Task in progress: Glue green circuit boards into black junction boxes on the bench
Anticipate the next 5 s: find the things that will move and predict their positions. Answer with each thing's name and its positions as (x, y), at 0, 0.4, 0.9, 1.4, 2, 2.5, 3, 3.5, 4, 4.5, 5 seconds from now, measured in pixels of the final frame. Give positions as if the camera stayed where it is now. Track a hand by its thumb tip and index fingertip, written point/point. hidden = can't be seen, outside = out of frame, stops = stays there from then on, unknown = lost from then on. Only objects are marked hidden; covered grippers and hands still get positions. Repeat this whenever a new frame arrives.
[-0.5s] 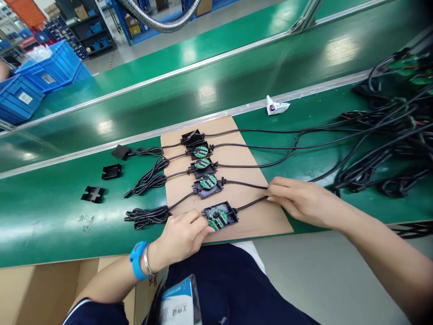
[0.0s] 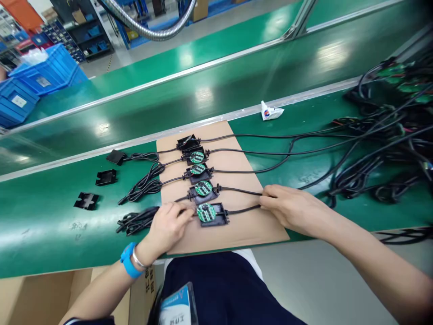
white glue tube: (271, 113) (271, 113) (271, 103) (232, 115) (193, 130) (183, 132) (190, 118) (191, 117) (181, 130) (176, 135) (175, 135)
round green circuit board with black cables: (206, 212) (208, 210) (202, 204) stops
black junction box: (212, 215) (207, 209) stops
left hand: (189, 218)/(193, 213) (194, 219)/(195, 211) (190, 209)/(191, 198) (229, 120)/(223, 128) (198, 130)/(190, 139) (193, 135)/(193, 141) (197, 123)/(204, 137) (186, 166)/(194, 153) (187, 169)/(195, 157) (189, 170)/(196, 159) (190, 171)/(197, 160)
right hand: (272, 201)/(266, 208) (279, 199)/(271, 206) (263, 122)/(267, 128) (223, 119)/(236, 121) (191, 129)/(202, 135) (197, 139)/(196, 144) (193, 121)/(191, 122) (191, 125)/(200, 126) (185, 140)/(195, 137) (182, 143)/(190, 140) (181, 144)/(191, 140)

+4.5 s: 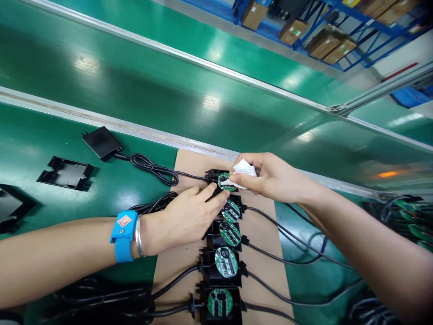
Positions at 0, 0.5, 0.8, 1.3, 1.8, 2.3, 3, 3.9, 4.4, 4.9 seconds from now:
white glue tube: (241, 173) (241, 175) (245, 174) (256, 171) (243, 165) (279, 182) (251, 202) (261, 203) (255, 205) (250, 201)
left hand: (209, 216)/(222, 202) (209, 216)/(223, 203) (209, 215)/(221, 203) (208, 214)/(222, 203) (208, 213)/(223, 204) (210, 208)/(229, 198) (209, 236)/(218, 226) (206, 239)/(221, 227) (208, 240)/(219, 230) (213, 248)/(221, 236)
right hand: (227, 180)/(237, 180) (226, 181)/(239, 181) (229, 179)/(243, 180) (237, 175)/(251, 177) (226, 170)/(241, 171) (264, 178)/(263, 178) (235, 203)/(244, 203) (244, 199)/(251, 197) (239, 204)/(246, 201) (235, 201)/(244, 198)

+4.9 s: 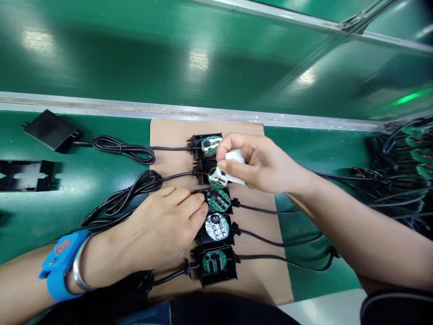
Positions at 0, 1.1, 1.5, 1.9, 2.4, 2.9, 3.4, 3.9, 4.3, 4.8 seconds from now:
white glue tube: (231, 167) (234, 187) (246, 193) (254, 197) (251, 186) (255, 183) (244, 220) (234, 216) (242, 227) (250, 234)
left hand: (197, 222)/(207, 207) (218, 192)/(221, 190) (230, 197)/(232, 197) (237, 202)/(239, 201) (235, 190)/(237, 189) (235, 189)/(239, 188) (227, 229)/(232, 226) (216, 220)/(221, 221) (221, 227)/(229, 233) (227, 230)/(233, 232)
right hand: (214, 170)/(225, 165) (215, 186)/(223, 181) (223, 190)/(231, 183) (228, 195)/(240, 188) (228, 185)/(238, 177) (233, 181)/(243, 177) (217, 217)/(241, 235) (213, 210)/(235, 233) (216, 223)/(237, 238) (232, 234)/(252, 253)

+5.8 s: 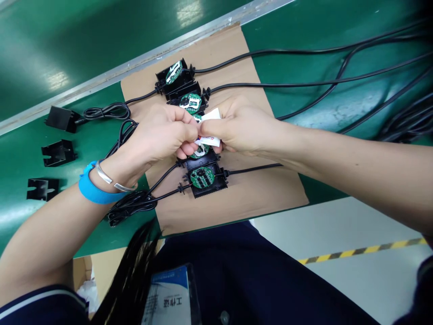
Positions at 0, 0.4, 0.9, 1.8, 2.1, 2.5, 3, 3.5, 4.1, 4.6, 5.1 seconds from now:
white glue tube: (209, 129) (216, 136) (228, 132) (207, 193) (210, 194) (216, 198) (225, 199) (226, 190) (238, 176) (212, 190) (211, 189)
left hand: (193, 138)/(197, 137) (197, 145)/(204, 144) (191, 133)/(193, 127) (196, 199)/(196, 195) (196, 199)/(199, 198) (202, 205)/(204, 201) (208, 207)/(211, 202) (206, 197)/(209, 192) (183, 201)/(178, 185) (202, 200)/(201, 202) (199, 197)/(196, 209)
right hand: (194, 133)/(207, 142) (198, 142)/(217, 151) (205, 129)/(232, 146) (199, 192)/(207, 206) (201, 192)/(212, 206) (205, 196)/(218, 211) (214, 198)/(227, 214) (214, 191)/(232, 206) (227, 173)/(241, 194) (203, 188)/(217, 201) (201, 186)/(211, 200)

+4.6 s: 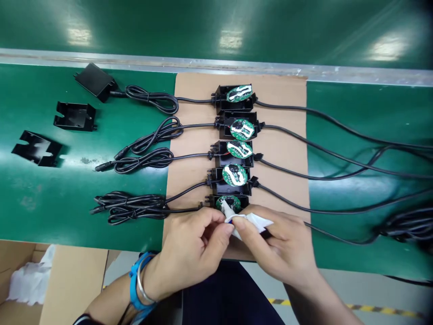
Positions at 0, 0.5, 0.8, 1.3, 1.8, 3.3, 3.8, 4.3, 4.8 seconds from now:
white glue tube: (245, 222) (242, 200) (244, 195) (245, 220) (247, 216) (285, 214) (430, 144) (388, 51) outside
left hand: (229, 228)/(224, 228) (224, 222)/(218, 235) (226, 222)/(222, 236) (223, 240)/(220, 253) (224, 235)/(224, 252) (228, 226)/(228, 229) (229, 231)/(223, 236) (218, 235)/(212, 239) (193, 212)/(206, 205)
right hand: (237, 217)/(247, 236) (234, 213)/(240, 232) (236, 212)/(248, 235) (237, 233)/(240, 248) (237, 231)/(238, 243) (259, 200)/(271, 230) (354, 154)/(342, 139) (348, 74)/(362, 69) (287, 195)/(278, 185)

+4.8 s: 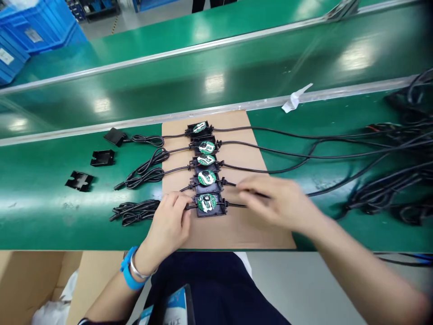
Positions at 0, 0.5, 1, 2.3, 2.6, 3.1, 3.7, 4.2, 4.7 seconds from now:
left hand: (184, 210)/(191, 203) (186, 208)/(185, 207) (198, 210)/(197, 211) (191, 208)/(194, 211) (195, 207)/(194, 213) (207, 219)/(212, 215) (206, 219)/(221, 209) (193, 210)/(199, 202) (192, 201)/(194, 201)
right hand: (247, 187)/(241, 182) (258, 211)/(234, 206) (234, 210)/(224, 215) (226, 219)/(219, 218) (225, 217)/(222, 222) (234, 221)/(228, 212) (236, 211)/(238, 219) (230, 211)/(227, 204) (205, 215)/(205, 209)

